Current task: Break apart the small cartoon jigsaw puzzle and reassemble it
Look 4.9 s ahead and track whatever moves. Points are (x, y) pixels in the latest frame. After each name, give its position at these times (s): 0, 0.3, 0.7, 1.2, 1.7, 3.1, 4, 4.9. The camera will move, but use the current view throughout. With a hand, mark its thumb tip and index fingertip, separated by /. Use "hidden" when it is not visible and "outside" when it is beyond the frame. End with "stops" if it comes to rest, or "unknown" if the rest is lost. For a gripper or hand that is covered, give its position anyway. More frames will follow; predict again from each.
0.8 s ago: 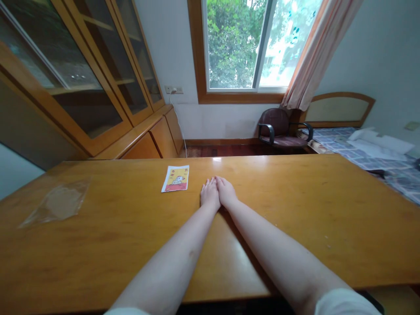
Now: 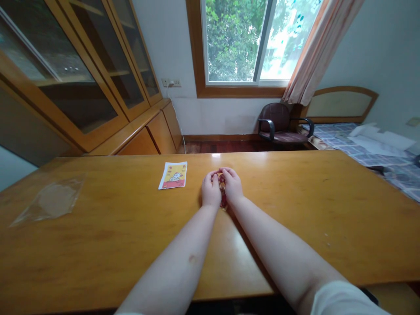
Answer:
pile of small jigsaw pieces: (222, 186) (220, 192) (217, 194) (219, 193) stops
left hand: (215, 175)/(218, 173) (204, 173)/(210, 172) (216, 210)/(210, 185) (222, 180)/(223, 174) (223, 201)/(219, 181) (206, 200)/(198, 180) unknown
right hand: (223, 171)/(221, 170) (224, 167)/(220, 166) (220, 214)/(218, 181) (216, 194)/(213, 180) (222, 200)/(223, 181) (240, 198)/(249, 174) unknown

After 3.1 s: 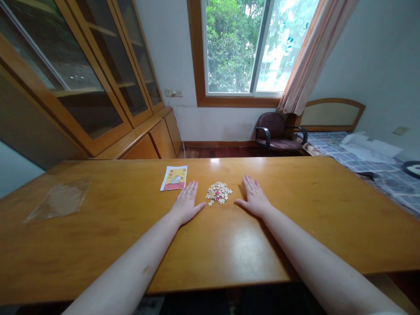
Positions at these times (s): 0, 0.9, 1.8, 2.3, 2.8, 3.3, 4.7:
pile of small jigsaw pieces: (219, 193) (219, 193) (219, 193) (220, 193) (220, 180) stops

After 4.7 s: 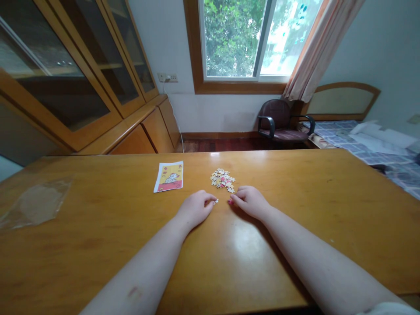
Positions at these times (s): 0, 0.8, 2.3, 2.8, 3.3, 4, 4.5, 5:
right hand: (232, 197)/(232, 205) (238, 191)/(237, 194) (230, 202)/(225, 202) (228, 206)/(224, 204) (225, 212)/(220, 201) (234, 193)/(231, 192) (233, 195)/(231, 197) (233, 196)/(232, 198)

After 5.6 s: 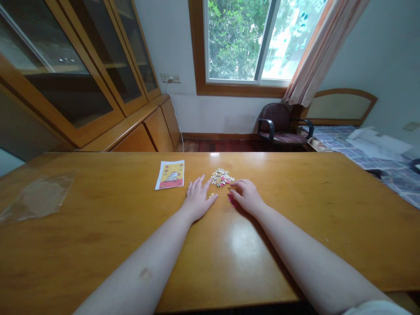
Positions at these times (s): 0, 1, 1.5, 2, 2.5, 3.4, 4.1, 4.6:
yellow jigsaw piece: hidden hidden hidden hidden (234, 187) (216, 202) (213, 207) (213, 207)
left hand: (216, 194)/(212, 179) (208, 178)/(210, 178) (215, 182)/(216, 182) (215, 190)/(219, 192) (213, 187)/(216, 191) (212, 186)/(218, 179) (214, 187)/(219, 186) (214, 190)/(217, 194)
right hand: (231, 190)/(230, 187) (239, 185)/(237, 182) (236, 186)/(236, 187) (230, 193)/(226, 187) (237, 187)/(235, 185) (221, 211)/(218, 203) (230, 193)/(228, 191) (229, 195)/(227, 192)

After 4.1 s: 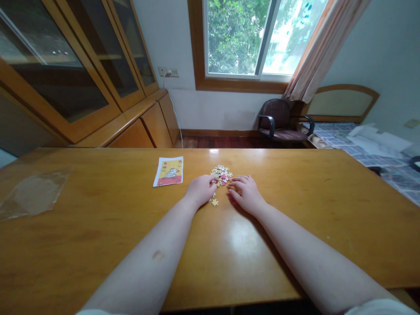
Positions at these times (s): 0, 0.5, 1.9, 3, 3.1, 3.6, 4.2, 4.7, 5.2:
left hand: (213, 184)/(218, 183) (214, 187)/(217, 191) (213, 186)/(217, 189) (217, 189)/(220, 190) (217, 190)/(220, 191) (215, 188)/(222, 183) (216, 189)/(221, 188) stops
right hand: (230, 190)/(228, 188) (229, 192)/(227, 189) (222, 210)/(217, 202) (230, 190)/(230, 190) (230, 190)/(229, 190) (232, 190)/(230, 189) (228, 194)/(227, 187) (235, 189)/(231, 188) (234, 191)/(230, 190)

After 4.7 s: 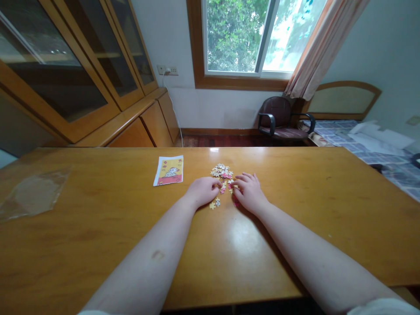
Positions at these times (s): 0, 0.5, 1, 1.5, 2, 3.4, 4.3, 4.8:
left hand: (216, 188)/(222, 188) (217, 187)/(221, 188) (219, 188)/(219, 188) (215, 184)/(216, 184) (215, 184)/(216, 184) (216, 186)/(217, 185) (220, 191)/(226, 193) (223, 189)/(226, 178)
right hand: (235, 188)/(231, 187) (235, 189)/(230, 189) (231, 195)/(226, 195) (230, 192)/(229, 192) (231, 191)/(229, 193) (227, 192)/(224, 188) (228, 190)/(227, 185) (226, 195)/(226, 182)

